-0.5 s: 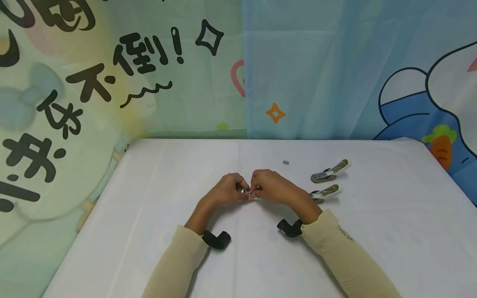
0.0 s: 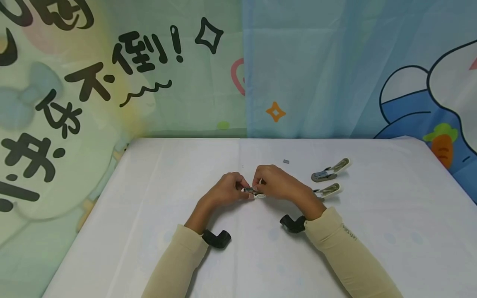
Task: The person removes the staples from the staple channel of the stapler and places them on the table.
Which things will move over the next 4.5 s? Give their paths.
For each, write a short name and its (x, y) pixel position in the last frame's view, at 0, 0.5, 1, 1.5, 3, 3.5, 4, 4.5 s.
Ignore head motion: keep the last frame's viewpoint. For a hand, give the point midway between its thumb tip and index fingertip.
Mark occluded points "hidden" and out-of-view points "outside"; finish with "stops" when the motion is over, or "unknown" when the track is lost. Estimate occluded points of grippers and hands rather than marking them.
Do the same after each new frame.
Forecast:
pink and white stapler: (253, 193) (249, 193) (253, 193) (256, 193) (263, 194) (263, 193) (267, 195) (286, 203)
small strip of staples: hidden hidden hidden (252, 184) (273, 180) stops
left hand: (259, 192) (259, 192) (259, 192) (259, 192) (258, 193) (258, 192) (264, 196) (281, 206)
right hand: (264, 187) (264, 192) (265, 188) (263, 182) (285, 178) (277, 175) (288, 190) (308, 199)

